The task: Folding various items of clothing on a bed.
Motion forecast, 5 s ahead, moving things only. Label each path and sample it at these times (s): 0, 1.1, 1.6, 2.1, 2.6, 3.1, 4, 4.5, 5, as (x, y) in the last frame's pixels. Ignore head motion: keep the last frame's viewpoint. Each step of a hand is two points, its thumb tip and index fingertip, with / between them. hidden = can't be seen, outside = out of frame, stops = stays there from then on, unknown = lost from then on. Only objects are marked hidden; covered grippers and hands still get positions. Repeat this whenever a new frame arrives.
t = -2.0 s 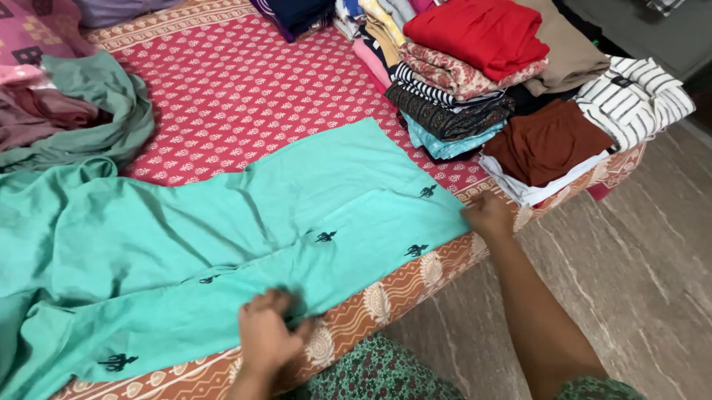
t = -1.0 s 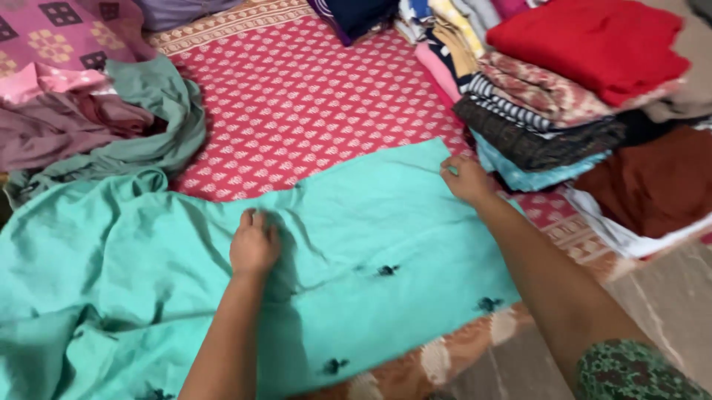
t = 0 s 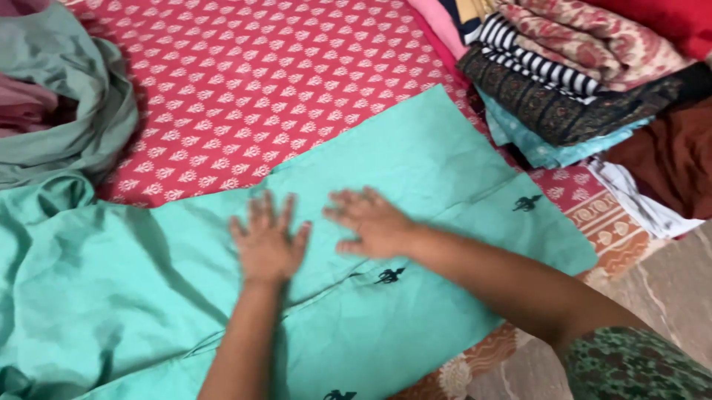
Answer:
turquoise printed kurta: (261, 283) (224, 254) (235, 265) (230, 270) (230, 270) (282, 221) (287, 256) (271, 260) (274, 259)
left hand: (309, 227)/(290, 193) (303, 267)/(290, 252) (287, 272)/(281, 265) (379, 301)/(358, 265) (373, 300)/(331, 260) (129, 345)/(141, 339) outside (161, 287)/(135, 268) (147, 211)/(135, 170)
right hand: (344, 246)/(329, 208) (509, 189)/(516, 164) (490, 191)/(478, 183) (385, 288)/(380, 245) (514, 189)/(549, 171) (545, 190)/(555, 178) (565, 191)/(582, 190) (445, 158)/(445, 142) (475, 104)/(492, 91)

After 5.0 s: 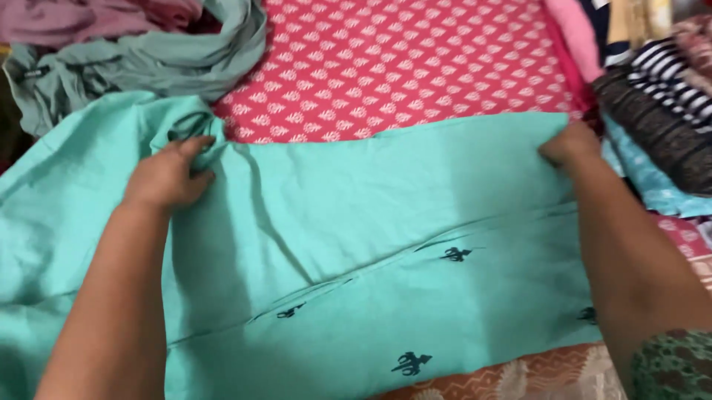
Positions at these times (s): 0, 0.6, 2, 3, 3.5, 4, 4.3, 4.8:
turquoise printed kurta: (311, 256) (308, 254) (330, 256) (330, 256) (322, 290) (307, 323) (328, 259) (342, 224)
left hand: (209, 178)/(209, 136) (178, 169)/(175, 159) (266, 264)/(255, 235) (59, 371)/(34, 349) outside outside (9, 379)/outside (93, 375)/(94, 345)
right hand: (546, 151)/(567, 142) (583, 138)/(595, 122) (509, 205)/(540, 174) (169, 342)/(133, 306) outside/(39, 359) outside (170, 305)/(178, 256) (362, 280)/(353, 230)

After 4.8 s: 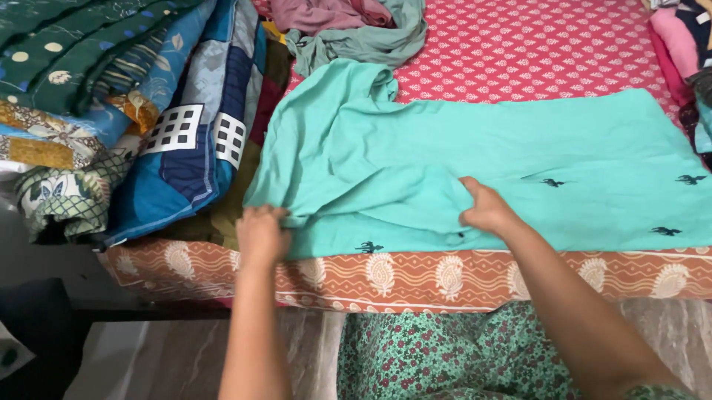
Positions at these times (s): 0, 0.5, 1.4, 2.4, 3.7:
turquoise printed kurta: (451, 176) (443, 173) (438, 172) (435, 177) (413, 203)
left hand: (282, 232)/(285, 214) (230, 225)/(231, 214) (267, 202)/(286, 220) (269, 226)/(263, 220) (253, 252)/(241, 238)
right hand: (462, 215)/(459, 180) (562, 153)/(551, 155) (509, 180)/(532, 165) (540, 210)/(549, 178) (688, 243)/outside

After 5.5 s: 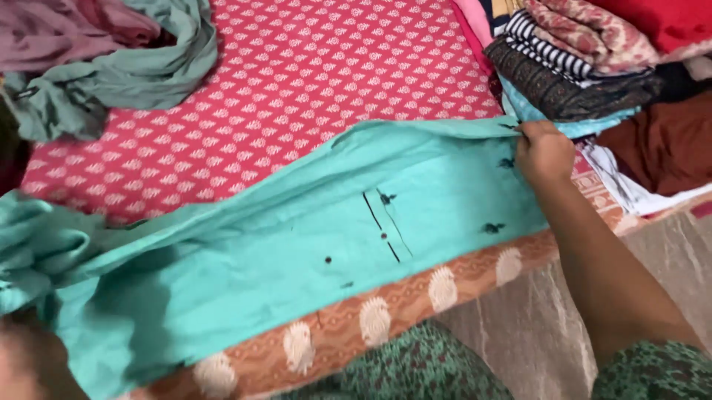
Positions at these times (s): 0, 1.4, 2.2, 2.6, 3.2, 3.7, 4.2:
turquoise printed kurta: (295, 239) (287, 249) (279, 246) stops
left hand: (10, 232)/outside (80, 388)/(37, 380) (312, 225)/(290, 199) (311, 222)/(287, 197) (310, 225)/(287, 200) stops
right hand: (521, 135)/(520, 130) (552, 201)/(551, 186) (378, 187)/(392, 156) (463, 156)/(496, 138) (462, 192)/(486, 161) (315, 226)/(318, 192) (435, 183)/(459, 153)

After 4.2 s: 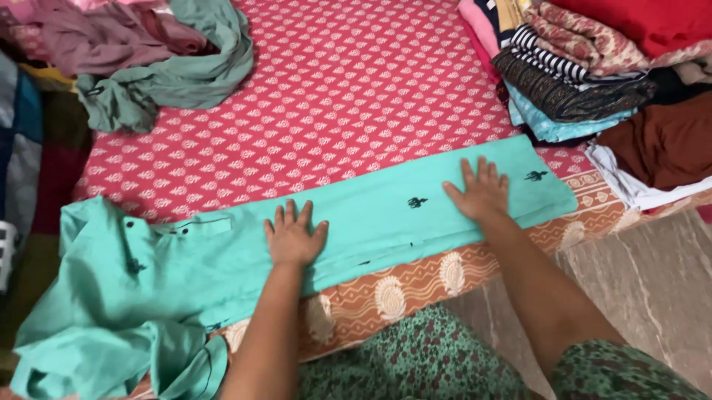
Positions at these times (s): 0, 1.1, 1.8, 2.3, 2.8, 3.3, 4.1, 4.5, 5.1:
turquoise printed kurta: (306, 236) (301, 232) (278, 267) (320, 232) (331, 225) (326, 238) (319, 231) (337, 222) (314, 223)
left hand: (322, 224)/(303, 202) (141, 312)/(89, 308) (73, 321)/(101, 301) (149, 278)/(121, 271) (164, 228)/(164, 204) (91, 224)/(99, 216) (246, 265)/(212, 225) (251, 277)/(197, 231) (260, 257)/(230, 236)
right hand: (443, 185)/(466, 158) (208, 316)/(196, 303) outside/(161, 388) (331, 172)/(318, 192) (286, 226)/(299, 207) (383, 168)/(365, 134) (415, 128)/(413, 117) (418, 171)/(426, 175) (556, 194)/(582, 194)

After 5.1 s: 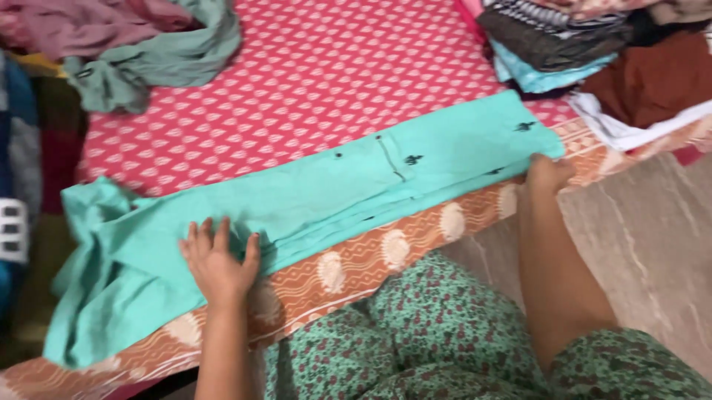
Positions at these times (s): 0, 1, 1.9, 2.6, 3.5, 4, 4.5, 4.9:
turquoise printed kurta: (306, 206) (303, 215) (456, 177) (375, 197) (364, 202) (371, 201) (352, 199) (347, 196)
left hand: (255, 236)/(224, 219) (348, 248)/(323, 197) (488, 228)/(472, 170) (230, 211)/(208, 203) (231, 201)/(225, 196) (240, 192)/(226, 183) (213, 177)/(217, 164) (232, 198)/(235, 175)
right hand: (536, 154)/(561, 151) (539, 118)/(522, 104) (704, 7)/outside (359, 202)/(351, 202) (329, 169)/(320, 158) (286, 155)/(282, 150) (269, 181)/(268, 180) (260, 192)/(254, 196)

